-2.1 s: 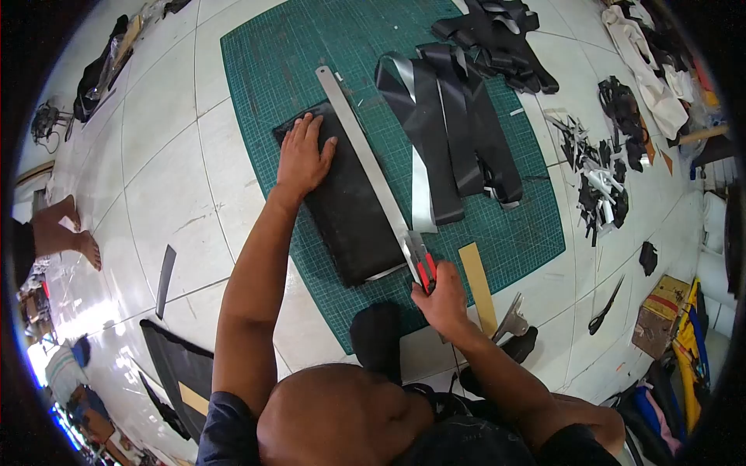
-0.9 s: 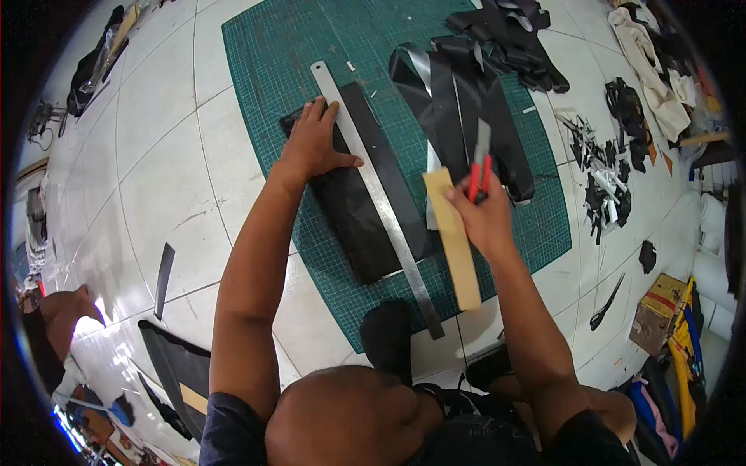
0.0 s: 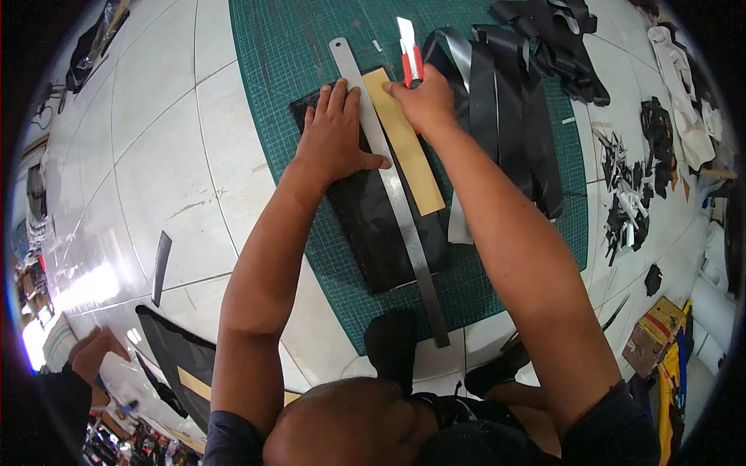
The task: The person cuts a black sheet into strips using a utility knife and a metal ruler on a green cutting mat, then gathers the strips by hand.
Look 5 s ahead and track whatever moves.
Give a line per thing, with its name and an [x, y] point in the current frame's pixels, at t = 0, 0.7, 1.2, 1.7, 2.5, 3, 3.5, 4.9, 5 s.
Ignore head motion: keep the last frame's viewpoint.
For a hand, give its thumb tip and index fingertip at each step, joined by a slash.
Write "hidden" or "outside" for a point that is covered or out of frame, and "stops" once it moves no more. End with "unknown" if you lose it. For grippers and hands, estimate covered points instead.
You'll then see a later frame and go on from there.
red utility knife: [410, 55] [404, 55] [402, 56] [493, 229] [472, 263] [460, 268] [431, 295] [451, 286] [469, 264]
long metal ruler: [393, 184] [389, 187] [389, 188] [394, 200] stops
tan cardboard strip: [404, 141] [402, 142] [402, 142] [466, 299] [462, 327] [458, 325] [491, 333] stops
right hand: [387, 85]/[411, 81] [381, 87]/[405, 77] [380, 88]/[404, 79] [460, 253]/[470, 247] [451, 277]/[464, 270] [444, 281]/[459, 271] [423, 307]/[444, 293] [431, 291]/[452, 286] [442, 273]/[462, 268]

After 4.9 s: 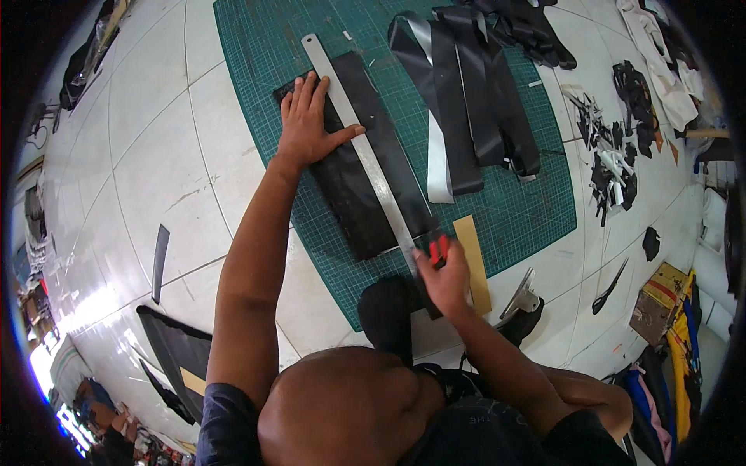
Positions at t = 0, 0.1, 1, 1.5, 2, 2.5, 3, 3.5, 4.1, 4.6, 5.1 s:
red utility knife: [437, 247] [452, 221] [433, 237] [417, 253] [419, 252] [416, 246] [444, 185] [345, 78] [339, 77] [341, 80] [418, 238]
left hand: [359, 131]/[324, 77] [360, 132]/[324, 77] [361, 132]/[321, 78] [355, 133]/[322, 78] [354, 135]/[322, 79] [361, 148]/[327, 87] unknown
right hand: [417, 253]/[438, 247] [425, 232]/[445, 228] [415, 251]/[436, 239] [409, 268]/[426, 251] [409, 267]/[427, 252] [408, 267]/[429, 257] [416, 215]/[433, 199] [341, 97]/[361, 94] [339, 94]/[358, 91] [341, 100]/[358, 94] [417, 263]/[429, 253]

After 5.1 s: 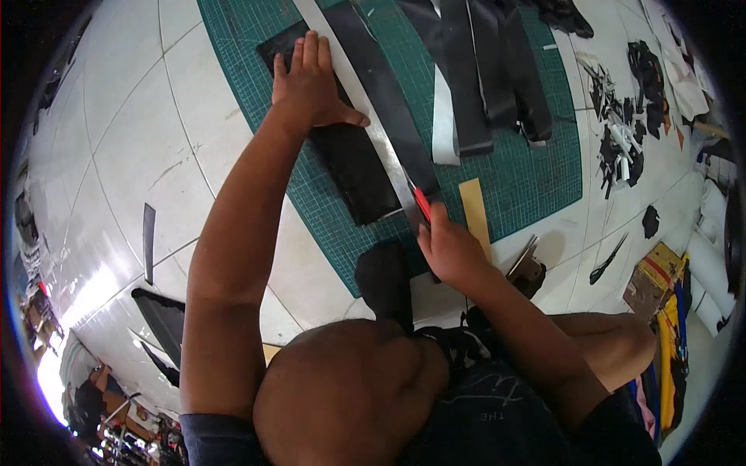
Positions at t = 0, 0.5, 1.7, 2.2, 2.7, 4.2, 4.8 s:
red utility knife: [422, 203] [452, 210] [334, 30] [349, 53] [405, 163] [482, 207] [428, 189]
folded black strip: [388, 99] [388, 99] [388, 99] [388, 99] [388, 99] [460, 59] [439, 39]
left hand: [357, 122]/[321, 36] [358, 125]/[317, 37] [360, 124]/[327, 43] [360, 120]/[320, 37] [361, 124]/[322, 36] outside [263, 102]/[252, 83]
right hand: [422, 229]/[434, 219] [451, 239]/[466, 228] [331, 54]/[353, 48] [348, 79]/[365, 65] [408, 194]/[422, 181] [477, 235]/[483, 223] [422, 216]/[441, 204]

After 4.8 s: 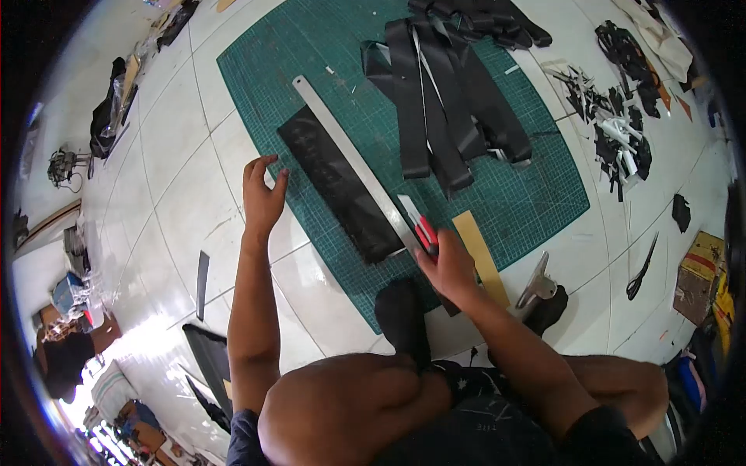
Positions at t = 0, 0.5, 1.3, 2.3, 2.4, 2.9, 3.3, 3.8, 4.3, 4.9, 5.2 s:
red utility knife: [421, 226] [413, 247] [413, 262] [401, 265] [401, 267] [403, 274] [401, 269] [397, 266] [501, 218] stops
long metal ruler: [372, 189] [372, 189] [353, 191] [347, 192] [346, 192] [342, 191] [340, 188] [341, 188] [350, 202] stops
tan cardboard strip: [481, 259] [481, 259] [481, 259] [481, 259] [481, 259] [481, 259] [481, 259] [481, 259] [481, 259] [458, 262] [424, 284]
left hand: [283, 171]/[274, 157] [309, 177]/[293, 151] [299, 152]/[290, 139] [309, 151]/[300, 132] [308, 151]/[299, 132] [305, 150]/[296, 131] [305, 152]/[297, 133] [308, 153]/[299, 135] [312, 154]/[298, 133] [335, 188]/[298, 135] [336, 191]/[298, 136]
right hand: [418, 250]/[435, 237] [411, 270]/[431, 251] [401, 289]/[413, 269] [397, 284]/[409, 271] [396, 285]/[408, 270] [391, 288]/[405, 268] [393, 285]/[406, 266] [394, 283]/[406, 268] [488, 229]/[507, 218] [449, 245]/[460, 239] [412, 255]/[418, 250]

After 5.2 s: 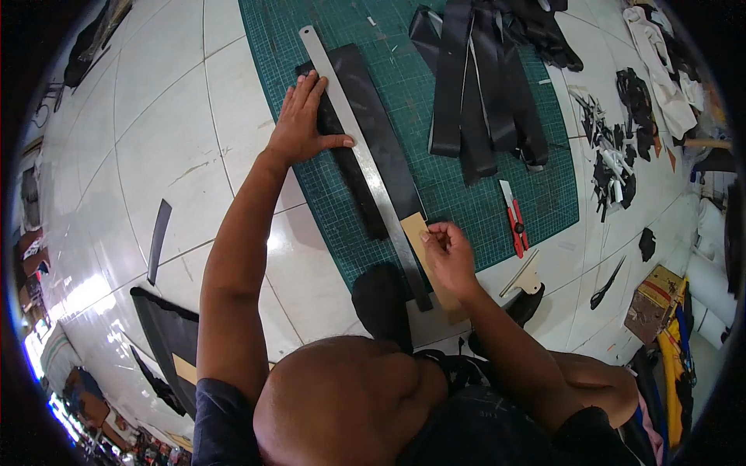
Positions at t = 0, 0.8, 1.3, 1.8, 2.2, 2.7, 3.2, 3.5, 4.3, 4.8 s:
long metal ruler: [367, 165] [367, 165] [367, 165] [365, 159] [365, 159] [361, 148] [362, 149] [368, 166] stops
tan cardboard strip: [431, 267] [440, 265] [430, 257] [434, 252] [415, 201] [366, 110] [368, 109] [369, 110] [535, 244] [541, 238]
right hand: [423, 234]/[427, 231] [433, 224]/[435, 225] [418, 214]/[427, 216] [426, 210]/[432, 215] [394, 143]/[393, 146] [348, 59]/[355, 61] [348, 59]/[355, 61] [349, 58]/[355, 60] [529, 220]/[535, 212] [507, 250]/[527, 232]

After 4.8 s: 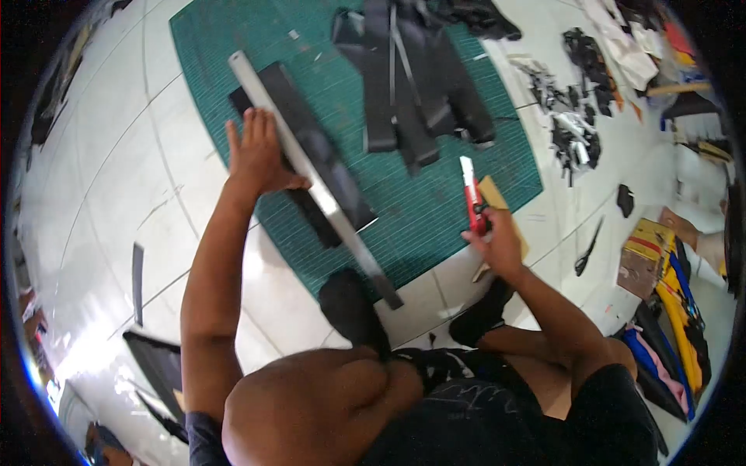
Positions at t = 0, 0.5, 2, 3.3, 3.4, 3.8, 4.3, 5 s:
red utility knife: [473, 199] [433, 214] [357, 231] [312, 160] [313, 162] [324, 182] [382, 227] [265, 89]
right hand: [467, 234]/[485, 212] [434, 235]/[440, 217] [360, 260]/[371, 246] [315, 188]/[328, 177] [315, 187]/[328, 177] [327, 211]/[339, 195] [382, 258]/[398, 245] [264, 111]/[282, 100]

